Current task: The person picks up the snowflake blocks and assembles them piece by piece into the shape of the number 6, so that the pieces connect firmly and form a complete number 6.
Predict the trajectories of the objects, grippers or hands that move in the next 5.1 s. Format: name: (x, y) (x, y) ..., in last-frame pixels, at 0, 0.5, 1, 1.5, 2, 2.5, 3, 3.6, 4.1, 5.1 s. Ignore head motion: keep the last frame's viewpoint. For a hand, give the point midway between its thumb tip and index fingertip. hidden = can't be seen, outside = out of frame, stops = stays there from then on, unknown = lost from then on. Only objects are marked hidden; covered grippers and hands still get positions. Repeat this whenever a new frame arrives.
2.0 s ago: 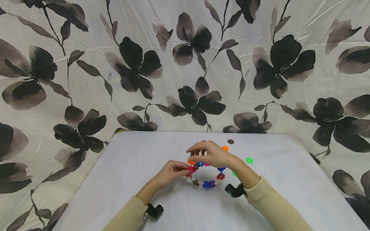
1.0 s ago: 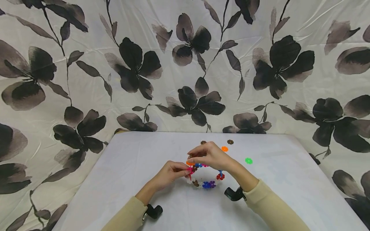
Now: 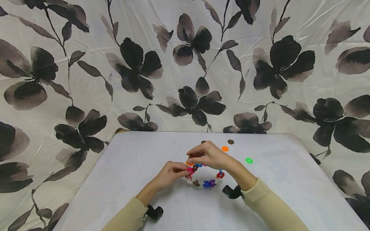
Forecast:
left hand: (186, 171) (186, 171) (185, 165) (185, 160) (185, 162) (185, 163) (184, 164) (182, 164) (181, 164) (183, 162)
right hand: (182, 160) (182, 158) (183, 156) (182, 155) (181, 156) (182, 158) (181, 160) (197, 142) (188, 157) (204, 161)

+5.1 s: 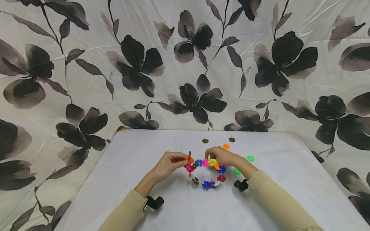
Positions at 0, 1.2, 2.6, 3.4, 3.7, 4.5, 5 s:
green snowflake block: hidden (199, 147) (192, 149) stops
right hand: (205, 159) (193, 145) (186, 148) (186, 151) (186, 151) (221, 132) (219, 145)

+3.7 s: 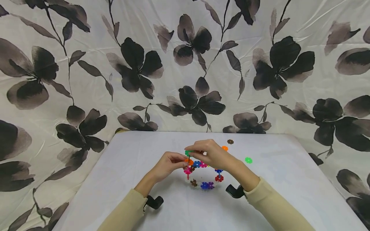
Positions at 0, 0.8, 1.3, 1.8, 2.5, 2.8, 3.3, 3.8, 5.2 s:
orange snowflake block: (224, 148) (224, 148) (224, 148) (224, 149) (224, 151) (223, 150) (226, 143) (225, 139) (203, 144)
right hand: (183, 152) (219, 134) (217, 147) (219, 148) (219, 149) (218, 148) (219, 142) (218, 138) (196, 143)

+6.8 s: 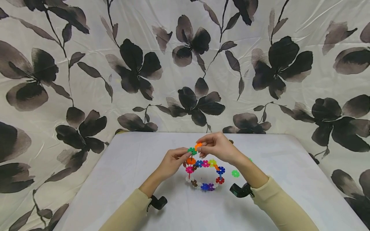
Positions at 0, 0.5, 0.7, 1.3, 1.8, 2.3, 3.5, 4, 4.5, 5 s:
brown snowflake block: (231, 142) (231, 142) (231, 142) (231, 142) (231, 142) (231, 142) (230, 142) (229, 142) (225, 144) (216, 140)
right hand: (191, 146) (190, 146) (190, 146) (190, 145) (189, 147) (189, 147) (224, 141) (223, 142) (219, 145) (210, 141)

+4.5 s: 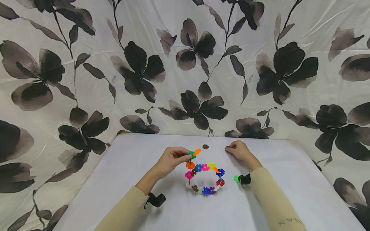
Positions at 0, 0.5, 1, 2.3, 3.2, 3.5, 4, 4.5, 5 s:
brown snowflake block: (228, 148) (219, 144) (210, 146) (205, 149) stops
brown snowflake block: (205, 146) (205, 146) (205, 146) hidden hidden hidden (210, 149) (214, 150) (219, 152)
right hand: (221, 149) (213, 145) (206, 148) (199, 150) (205, 144) (202, 145) (202, 151) (208, 160) (212, 150)

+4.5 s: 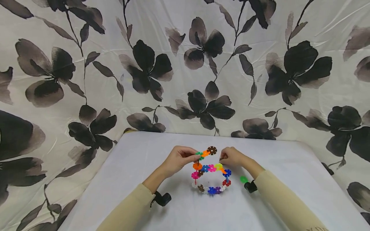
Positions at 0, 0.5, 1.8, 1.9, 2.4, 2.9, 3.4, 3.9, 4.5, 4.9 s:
green snowflake block: (199, 156) (199, 155) (196, 156) (196, 156) (194, 157) (194, 157) (191, 158) (192, 161) stops
orange snowflake block: (205, 153) (205, 154) (201, 154) (201, 154) (199, 154) (199, 154) (197, 154) stops
brown snowflake block: (212, 151) (211, 150) (207, 150) (206, 150) (204, 150) (203, 150) (201, 150) stops
brown snowflake block: (220, 150) (226, 152) (215, 149) (215, 150) (213, 149) (210, 148) stops
right hand: (214, 160) (219, 150) (211, 148) (210, 148) (208, 146) (205, 147) (203, 148) stops

